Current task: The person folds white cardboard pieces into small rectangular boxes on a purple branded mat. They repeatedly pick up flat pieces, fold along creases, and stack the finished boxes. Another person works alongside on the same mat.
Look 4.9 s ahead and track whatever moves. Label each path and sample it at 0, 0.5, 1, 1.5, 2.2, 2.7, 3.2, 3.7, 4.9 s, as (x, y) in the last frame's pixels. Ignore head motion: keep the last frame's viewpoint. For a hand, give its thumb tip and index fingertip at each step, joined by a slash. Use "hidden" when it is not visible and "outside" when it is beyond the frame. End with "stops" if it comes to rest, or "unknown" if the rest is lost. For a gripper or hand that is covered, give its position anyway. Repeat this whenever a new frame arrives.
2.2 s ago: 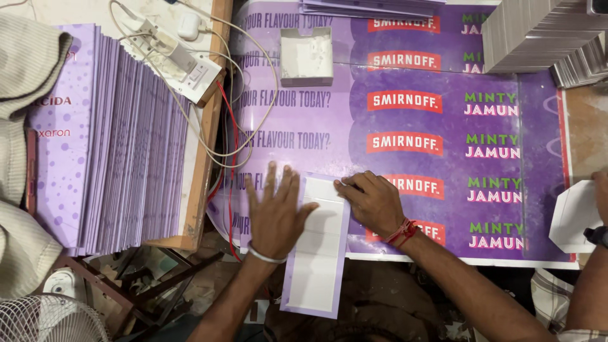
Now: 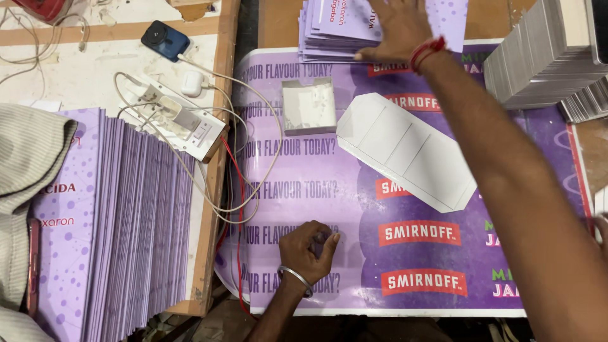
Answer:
purple-edged cardboard cover: (388, 15) (381, 8) (378, 14) (374, 22) (374, 22) hidden hidden hidden hidden
white cardboard cover with purple flaps: (407, 152) (407, 152) (407, 152) (394, 164) (382, 241) (380, 244) (374, 286) (375, 295) (367, 317)
left hand: (337, 233)/(328, 236) (336, 232)/(326, 235) (335, 231)/(327, 232) (333, 233)/(325, 235) (320, 231)/(299, 215) (304, 242)/(291, 230) (291, 253)/(287, 246) (333, 333)/(332, 318) (387, 341)/(380, 322)
right hand: (355, 54)/outside (383, 51)/outside unknown

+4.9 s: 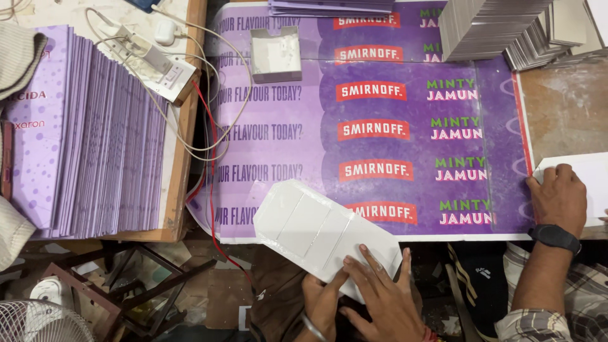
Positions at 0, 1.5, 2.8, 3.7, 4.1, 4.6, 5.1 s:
white cardboard cover with purple flaps: (326, 239) (323, 193) (327, 202) (321, 203) (311, 195) (330, 191) (326, 186)
left hand: (347, 269)/(343, 257) (280, 175)/(281, 167) (353, 215)/(312, 175) (332, 252)/(320, 234) (298, 257)/(276, 248) (288, 218)/(286, 201) (290, 186)/(290, 169)
right hand: (347, 304)/(348, 260) (347, 178)/(341, 162) (342, 217)/(338, 173) (343, 219)/(317, 176) (336, 191)/(327, 171) (369, 175)/(375, 146) (348, 185)/(340, 157)

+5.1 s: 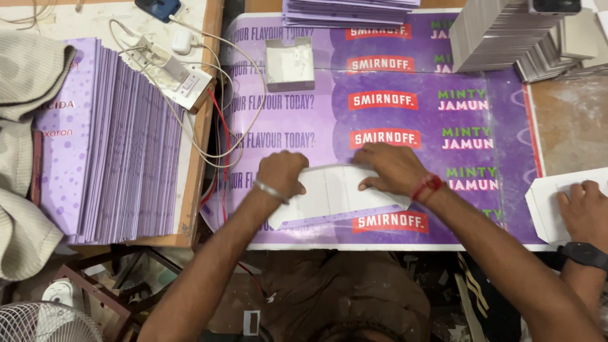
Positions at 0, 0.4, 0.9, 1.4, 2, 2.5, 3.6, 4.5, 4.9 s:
white cardboard cover with purple flaps: (338, 195) (340, 197) (340, 199) (335, 203) (347, 206) (349, 203) (358, 220) (364, 220) (359, 214)
left hand: (302, 193)/(302, 176) (316, 209)/(297, 180) (350, 212)/(306, 176) (353, 218)/(313, 179) (318, 195)/(303, 168) (316, 171)/(288, 131) (327, 177)/(300, 141) (353, 191)/(327, 152) (329, 240)/(316, 229)
right hand: (360, 193)/(352, 165) (362, 194)/(354, 174) (363, 197)/(356, 177) (354, 196)/(351, 171) (359, 166)/(358, 160) (353, 154)/(357, 127) (356, 164)/(354, 140) (342, 170)/(342, 161) (345, 165)/(345, 147)

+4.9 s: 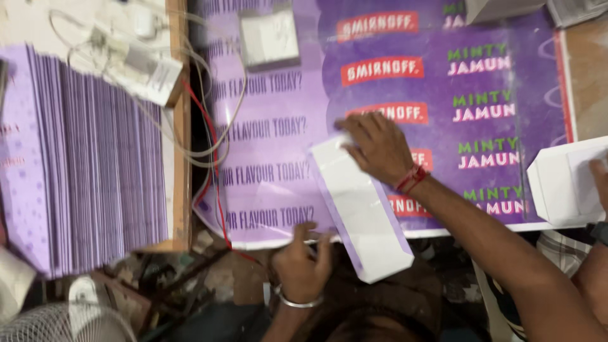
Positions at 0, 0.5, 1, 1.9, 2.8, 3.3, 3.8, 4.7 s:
white cardboard cover with purple flaps: (361, 207) (344, 185) (337, 192) (334, 189) (348, 244) (351, 249) (352, 250) (337, 236)
left hand: (329, 238)/(314, 227) (277, 204)/(286, 187) (333, 219)/(321, 179) (299, 148)/(277, 118) (315, 203)/(305, 177) (318, 205)/(312, 191) (313, 238)/(296, 225) (317, 234)/(299, 202)
right hand: (344, 152)/(343, 131) (393, 158)/(398, 151) (369, 193)/(379, 178) (340, 155)/(332, 97) (330, 203)/(319, 167) (329, 193)/(331, 179) (329, 192)/(332, 181) (345, 192)/(338, 157)

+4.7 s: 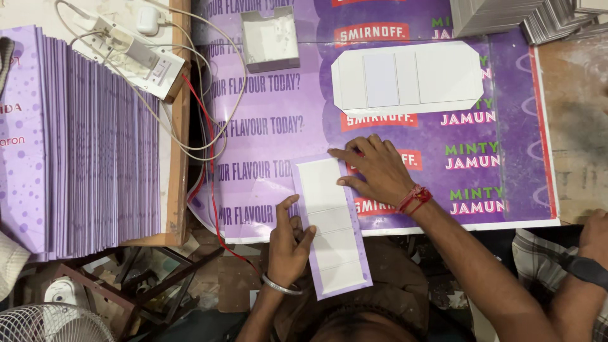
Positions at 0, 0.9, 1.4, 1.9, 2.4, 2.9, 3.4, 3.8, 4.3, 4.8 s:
white cardboard cover with purple flaps: (333, 228) (358, 193) outside outside outside hidden hidden hidden hidden hidden
white cardboard cover with bluish panel: (407, 78) (407, 78) (407, 78) (407, 78) (376, 144) (368, 209) (337, 200) (339, 183) stops
left hand: (313, 227)/(295, 196) (311, 181)/(304, 162) (321, 147)/(318, 134) (323, 152)/(316, 142) (307, 143)/(294, 129) (315, 201)/(307, 201) (304, 195)/(304, 177) (297, 164)/(297, 153) (345, 183)/(327, 171) (373, 196)/(326, 153)
right hand: (340, 186)/(333, 152) (371, 166)/(369, 148) outside outside (351, 203)/(370, 142) (357, 255)/(364, 230) (346, 207)/(352, 159) (359, 172)/(354, 145) (363, 167)/(352, 152) (365, 168)/(356, 155)

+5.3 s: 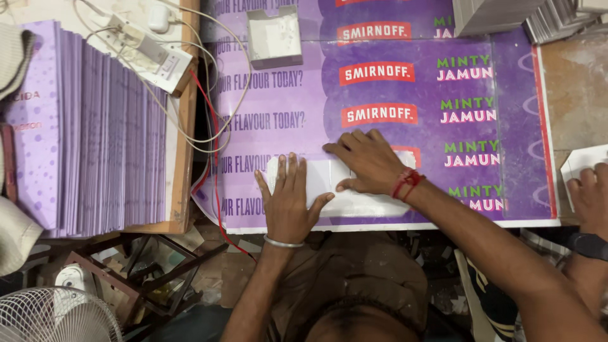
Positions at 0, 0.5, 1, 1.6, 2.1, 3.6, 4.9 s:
white cardboard cover with bluish panel: (340, 184) (334, 149) (334, 180) (331, 183) (324, 186) (335, 207) (330, 222)
left hand: (331, 195)/(296, 161) (319, 198)/(303, 175) (300, 174)/(302, 157) (366, 187)/(338, 154) (324, 208)/(301, 185) (304, 162)/(274, 133) (313, 172)/(305, 157)
right hand: (338, 192)/(332, 150) (352, 165)/(355, 135) (358, 176)/(349, 148) (356, 181)/(354, 159) (344, 177)/(353, 160) (341, 149)/(341, 118) (337, 171)/(334, 151)

